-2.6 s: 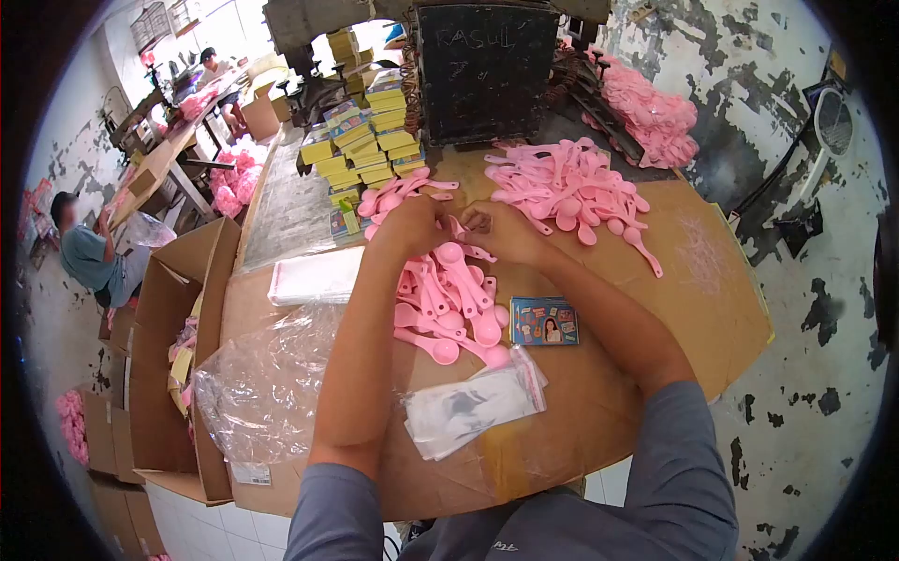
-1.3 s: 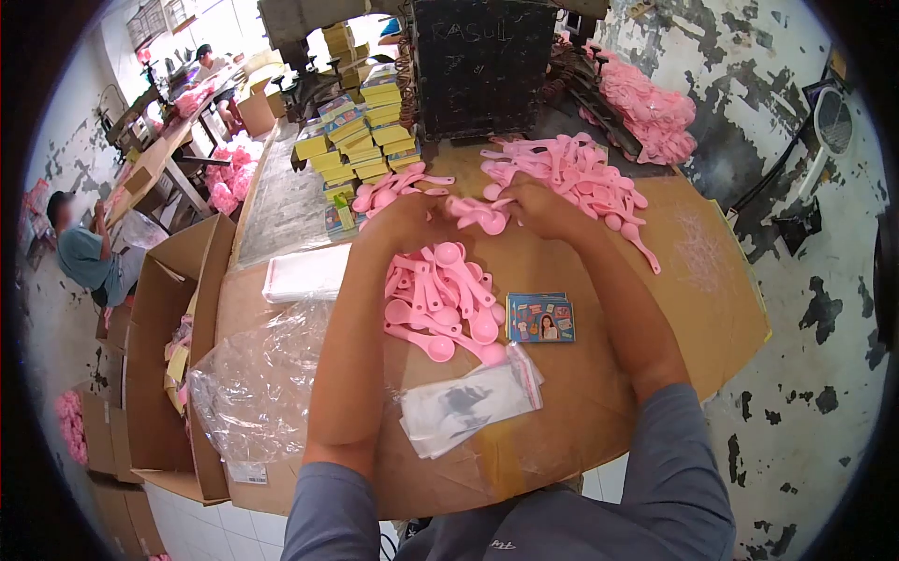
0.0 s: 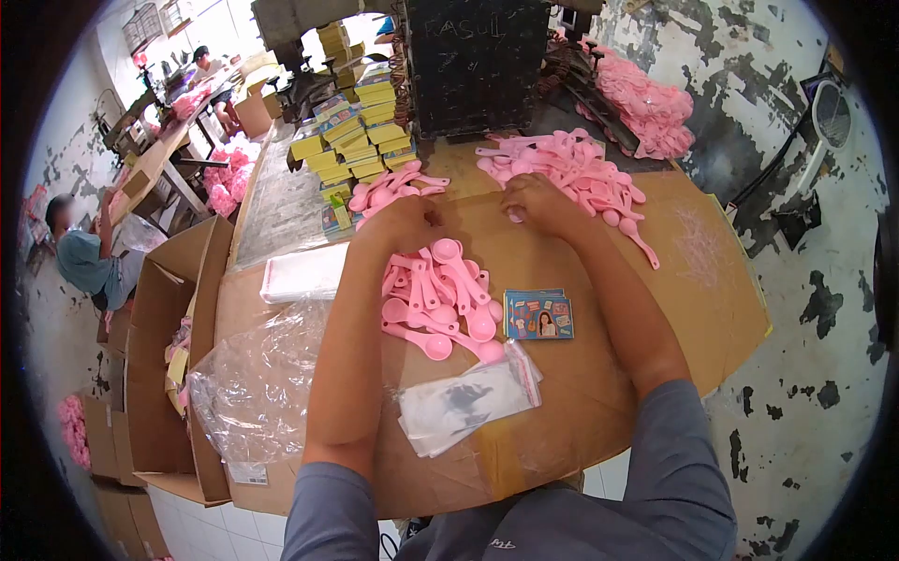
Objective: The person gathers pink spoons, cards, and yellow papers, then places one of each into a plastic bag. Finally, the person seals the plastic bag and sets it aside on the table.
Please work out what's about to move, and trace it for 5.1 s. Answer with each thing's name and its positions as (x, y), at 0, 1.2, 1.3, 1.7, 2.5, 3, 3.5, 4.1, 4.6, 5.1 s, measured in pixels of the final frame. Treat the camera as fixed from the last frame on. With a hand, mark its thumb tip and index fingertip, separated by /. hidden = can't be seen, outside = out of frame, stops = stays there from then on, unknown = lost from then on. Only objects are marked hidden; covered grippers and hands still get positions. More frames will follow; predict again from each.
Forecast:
pink plastic spoon: hidden (487, 309) (487, 309) (487, 309) (487, 309) (487, 309) (484, 309) (476, 303) (464, 277) (473, 277)
left hand: (438, 233)/(435, 224) (476, 204)/(462, 170) (475, 221)/(464, 183) (457, 240)/(455, 225) (468, 187)/(459, 184) (471, 212)/(452, 192) (454, 254)/(433, 221) (444, 270)/(442, 228) (447, 268)/(441, 226) (431, 256)/(431, 221)
right hand: (513, 217)/(507, 210) (486, 221)/(481, 219) (488, 213)/(485, 213) (533, 179)/(527, 162) (526, 252)/(522, 244) (544, 174)/(556, 160) (505, 299)/(494, 291) (498, 279)/(476, 270) (487, 280)/(465, 269) (565, 181)/(557, 165)

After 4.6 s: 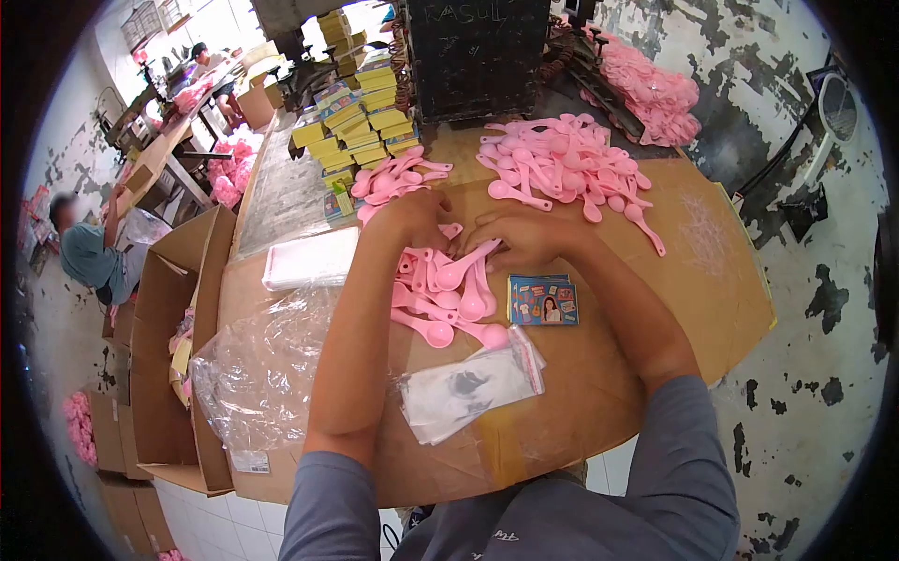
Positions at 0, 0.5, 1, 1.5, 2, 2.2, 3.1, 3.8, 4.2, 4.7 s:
left hand: (449, 253)/(443, 211) (433, 241)/(433, 205) (427, 238)/(431, 210) (414, 219)/(418, 202) (403, 231)/(414, 209) (405, 230)/(414, 209) (427, 240)/(431, 225) (442, 208)/(430, 200) (433, 220)/(426, 210) (420, 229)/(418, 215)
right hand: (490, 264)/(468, 254) (569, 166)/(561, 150) (460, 283)/(460, 262) (536, 185)/(541, 176) (458, 239)/(443, 222) (480, 212)/(466, 202) (463, 227)/(465, 218) (506, 199)/(500, 188) (467, 215)/(447, 195) (482, 219)/(471, 203)

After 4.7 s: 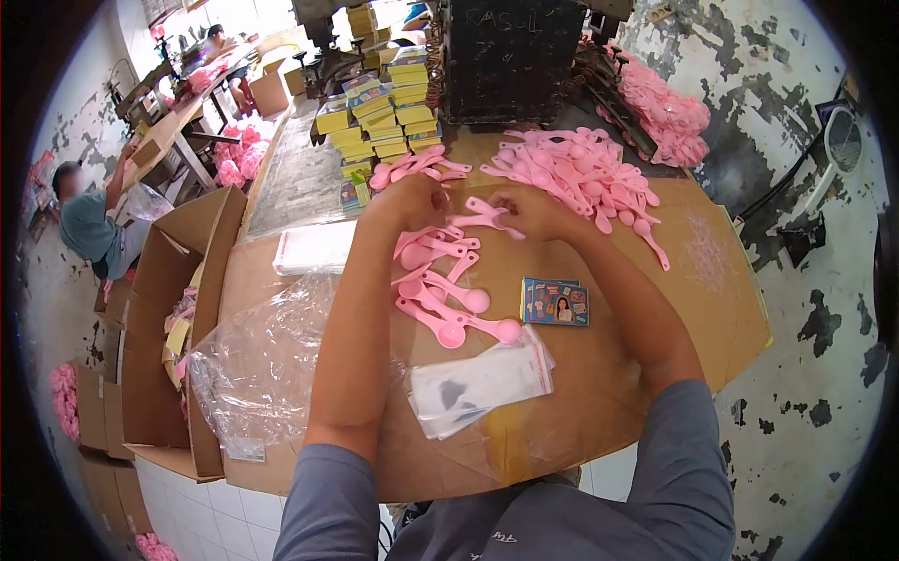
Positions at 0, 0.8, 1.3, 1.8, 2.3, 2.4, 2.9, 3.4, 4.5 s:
pink plastic spoon: (489, 325) (489, 325) (489, 325) (489, 325) (489, 325) (490, 321) (484, 326) (433, 318) hidden
pink plastic spoon: (458, 292) (458, 292) (488, 286) (504, 290) (441, 280) (441, 277) hidden hidden hidden
pink plastic spoon: (454, 275) (454, 275) (486, 269) hidden hidden hidden hidden hidden hidden
left hand: (440, 225)/(438, 212) (429, 251)/(442, 224) (429, 242)/(439, 221) (430, 243)/(437, 222) (431, 242)/(438, 221) (429, 241)/(436, 220) (429, 242)/(437, 222) (378, 120)/(380, 106) (73, 180)/(87, 126)
right hand: (500, 221)/(490, 204) (483, 266)/(476, 254) (515, 263)/(501, 254) (525, 263)/(503, 257) (443, 298)/(444, 279) (450, 301)/(449, 284) (492, 295)/(478, 275) (449, 337)/(448, 316) (431, 231)/(427, 209)

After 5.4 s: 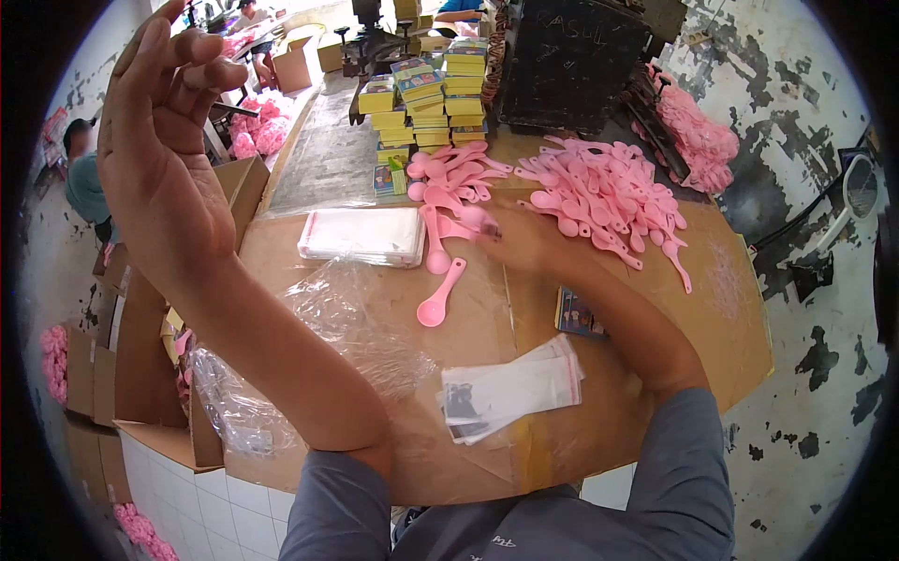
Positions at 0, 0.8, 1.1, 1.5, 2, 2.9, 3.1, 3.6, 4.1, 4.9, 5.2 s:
pink plastic spoon: (435, 245) (435, 245) (435, 245) (435, 245) (452, 271) hidden hidden hidden hidden hidden hidden
left hand: (136, 67)/(172, 18) (299, 81)/(302, 81) (319, 97)/(313, 98) (318, 97)/(313, 96) (327, 98)/(320, 97) (329, 99)/(320, 99) (340, 100)/(329, 98) stops
right hand: (485, 233)/(484, 207) (470, 228)/(470, 208) (491, 224)/(486, 208) (560, 209)/(559, 186) (469, 278)/(459, 264) (574, 227)/(571, 226) (518, 186)/(503, 171) (477, 169)/(471, 157) (582, 157)/(592, 155) (475, 180)/(485, 165) (560, 147)/(571, 141)

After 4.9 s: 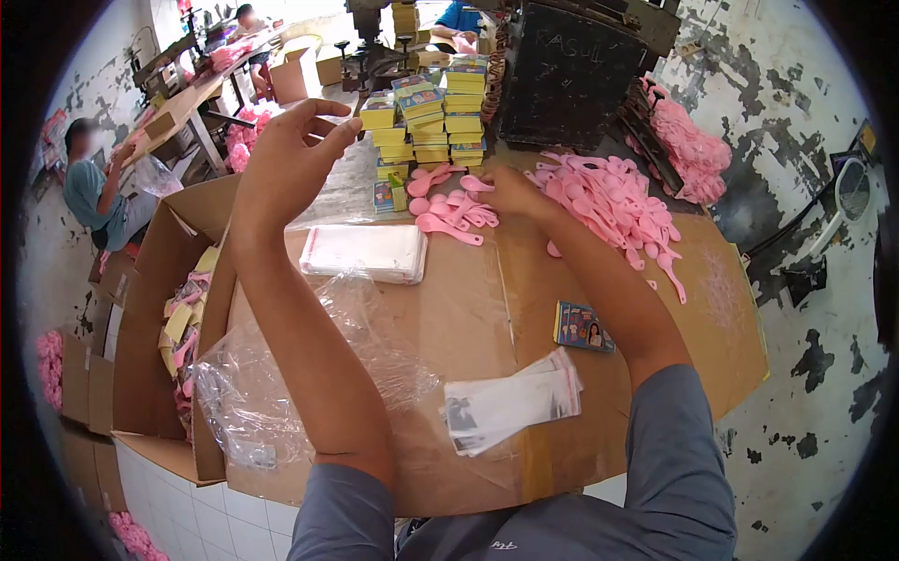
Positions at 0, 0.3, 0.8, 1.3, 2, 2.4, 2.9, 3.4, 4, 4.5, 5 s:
pink plastic spoon: hidden (432, 174) (432, 174) (432, 174) (432, 174) (432, 174) (432, 174) (432, 174) (432, 174) (437, 189) (616, 486)
right hand: (474, 197)/(484, 182) (557, 164)/(567, 158) (480, 212)/(472, 201) (530, 184)/(521, 171) (483, 217)/(484, 205) (552, 192)/(560, 184) (446, 234)/(448, 214) (510, 197)/(493, 183) (505, 195)/(497, 189) (453, 183)/(446, 175) (622, 452)/(605, 452)

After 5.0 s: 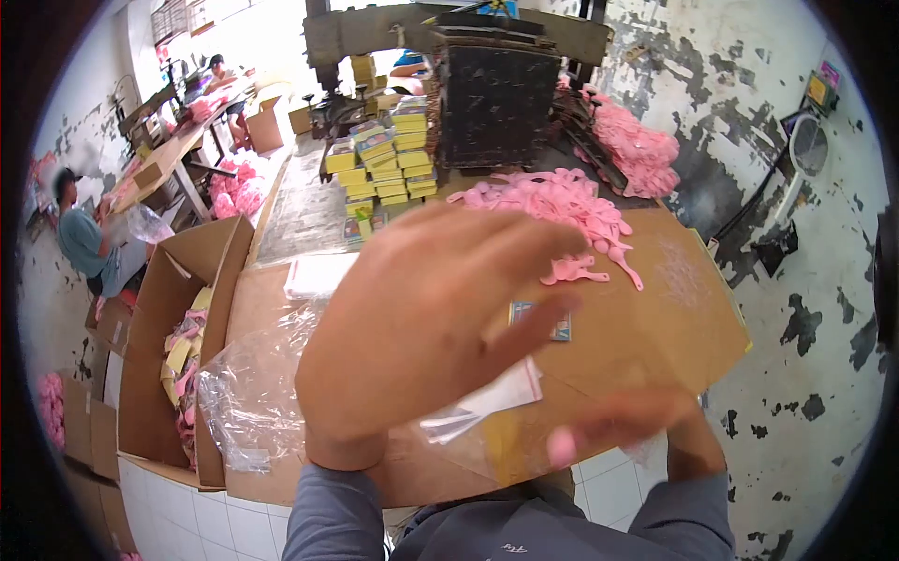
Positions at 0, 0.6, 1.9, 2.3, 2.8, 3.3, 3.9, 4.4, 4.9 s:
large clear plastic bag: (267, 386) (267, 386) (267, 386) (267, 386) (267, 386) (298, 408) (367, 487) (397, 421) (409, 425)
left hand: (544, 288)/(566, 232) (754, 364)/(711, 337) (251, 162)/(259, 166) (262, 219)/(254, 231) (254, 311)/(246, 293) (331, 453)/(324, 430) (341, 530)/(363, 517) (395, 483)/(370, 453) (451, 489)/(425, 455)
right hand: (576, 421)/(563, 425) (554, 400)/(560, 390) (522, 337)/(529, 327) (519, 336)/(526, 325) (516, 330)/(523, 318) (550, 412)/(556, 393) (460, 551)/(443, 470) (457, 482)/(462, 434) (475, 472)/(491, 460)

